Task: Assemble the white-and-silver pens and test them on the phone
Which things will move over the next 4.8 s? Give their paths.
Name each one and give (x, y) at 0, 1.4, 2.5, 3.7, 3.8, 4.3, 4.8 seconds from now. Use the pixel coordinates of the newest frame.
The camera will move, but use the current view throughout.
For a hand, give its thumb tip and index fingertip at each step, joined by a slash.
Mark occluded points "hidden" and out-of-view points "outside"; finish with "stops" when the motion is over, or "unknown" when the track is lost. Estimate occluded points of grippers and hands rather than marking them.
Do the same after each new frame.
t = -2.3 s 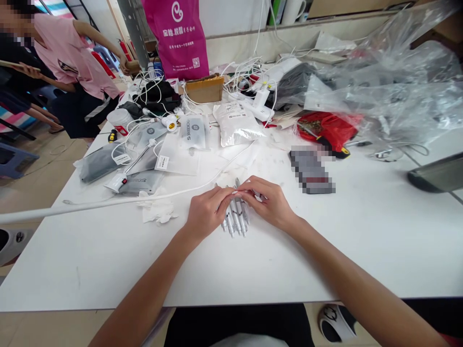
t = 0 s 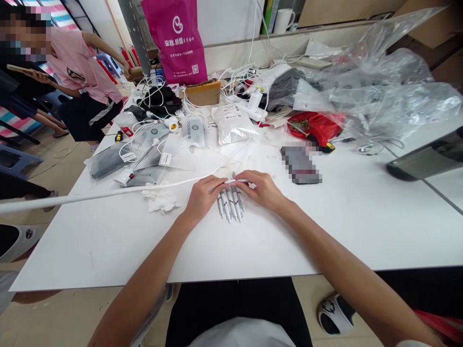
white-and-silver pen: (231, 183) (230, 184) (224, 179) (229, 176) (229, 177) (241, 173) (248, 165)
left hand: (228, 185)/(231, 182) (230, 186)/(228, 182) (222, 179)/(217, 172) (222, 179)/(218, 175) (221, 179)/(216, 175) (220, 175)/(219, 176) (227, 180)/(228, 177)
right hand: (235, 183)/(234, 183) (235, 186)/(234, 183) (235, 182)/(233, 180) (236, 178)/(234, 176) (236, 179)/(237, 169) (239, 173)/(240, 172) (249, 162)/(249, 169)

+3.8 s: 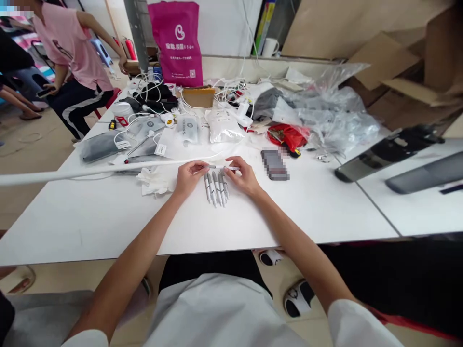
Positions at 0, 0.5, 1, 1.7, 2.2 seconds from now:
white-and-silver pen: (218, 168) (228, 164) (235, 159) (248, 162) (253, 160)
left hand: (211, 168)/(208, 166) (212, 164)/(210, 167) (217, 169)/(217, 168) (208, 163)/(210, 164) (209, 165)/(212, 167)
right hand: (224, 169)/(225, 162) (227, 164)/(227, 165) (235, 155)/(235, 162) (260, 143)/(257, 156) (273, 140)/(265, 157)

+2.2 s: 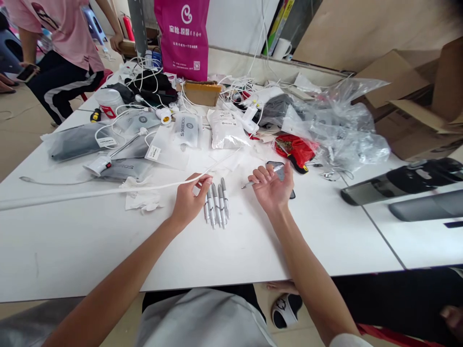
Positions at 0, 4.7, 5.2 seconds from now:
white-and-silver pen: (262, 177) (241, 204) (241, 204)
left hand: (211, 180)/(213, 182) (210, 197)/(209, 191) (206, 191)/(208, 182)

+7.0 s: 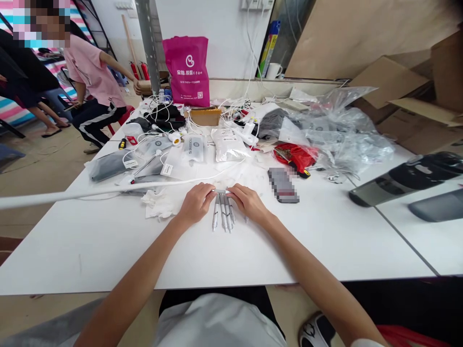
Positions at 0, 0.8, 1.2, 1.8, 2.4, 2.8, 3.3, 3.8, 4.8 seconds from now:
white-and-silver pen: (221, 191) (221, 192) (220, 193) (219, 194) (226, 181) (225, 184) (223, 187) (224, 188) (223, 194)
left hand: (215, 192)/(215, 196) (220, 192)/(217, 192) (222, 195)/(221, 191) (212, 184)/(209, 202) (208, 180)/(207, 184) (211, 183)/(211, 187) (211, 189)/(215, 186) (215, 191)/(217, 192) (220, 197)/(221, 195)
right hand: (229, 195)/(225, 194) (229, 195)/(226, 192) (229, 195)/(225, 192) (227, 197)/(224, 193) (241, 186)/(236, 184) (239, 188)/(234, 186) (237, 190)/(233, 190) (238, 190)/(233, 190) (233, 196)/(224, 193)

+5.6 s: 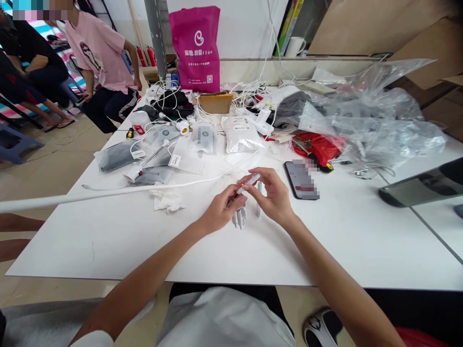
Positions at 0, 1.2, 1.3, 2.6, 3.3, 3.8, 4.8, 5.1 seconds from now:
white-and-silver pen: (244, 187) (260, 176) (272, 168) (242, 184) stops
left hand: (246, 198)/(248, 191) (243, 192)/(247, 195) (242, 191)/(245, 195) (238, 189)/(238, 190) (239, 195)/(244, 179) (235, 194)/(244, 180) (235, 195)/(241, 183) (235, 196)/(241, 183)
right hand: (244, 187)/(249, 172) (262, 179)/(267, 163) (275, 170)/(280, 154) (244, 186)/(245, 188) (240, 187)/(241, 191) (240, 189)/(241, 191) (240, 193)/(241, 194) (240, 194)/(239, 194)

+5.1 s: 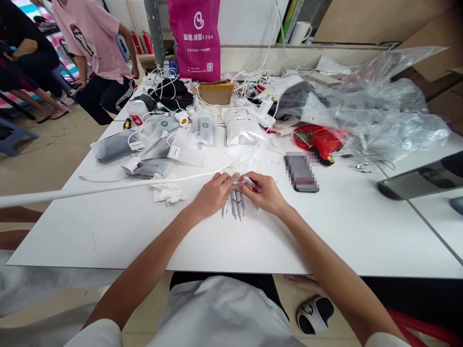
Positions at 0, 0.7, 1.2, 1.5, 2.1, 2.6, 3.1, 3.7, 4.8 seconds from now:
white-and-silver pen: (242, 179) (244, 179) (268, 166) (268, 162) (263, 165) (243, 173) (235, 176) stops
left hand: (236, 188)/(241, 175) (235, 184)/(240, 182) (234, 176)/(234, 179) (233, 176)/(233, 177) (234, 176)/(234, 180) (234, 184)/(242, 175) (232, 180)/(232, 176) stops
right hand: (240, 186)/(239, 186) (240, 183)/(240, 185) (276, 153)/(259, 156) (276, 154)/(262, 157) (267, 160)/(256, 161) (251, 170)/(247, 168) (242, 178)/(243, 174) (239, 184)/(238, 180) (240, 184)/(239, 179)

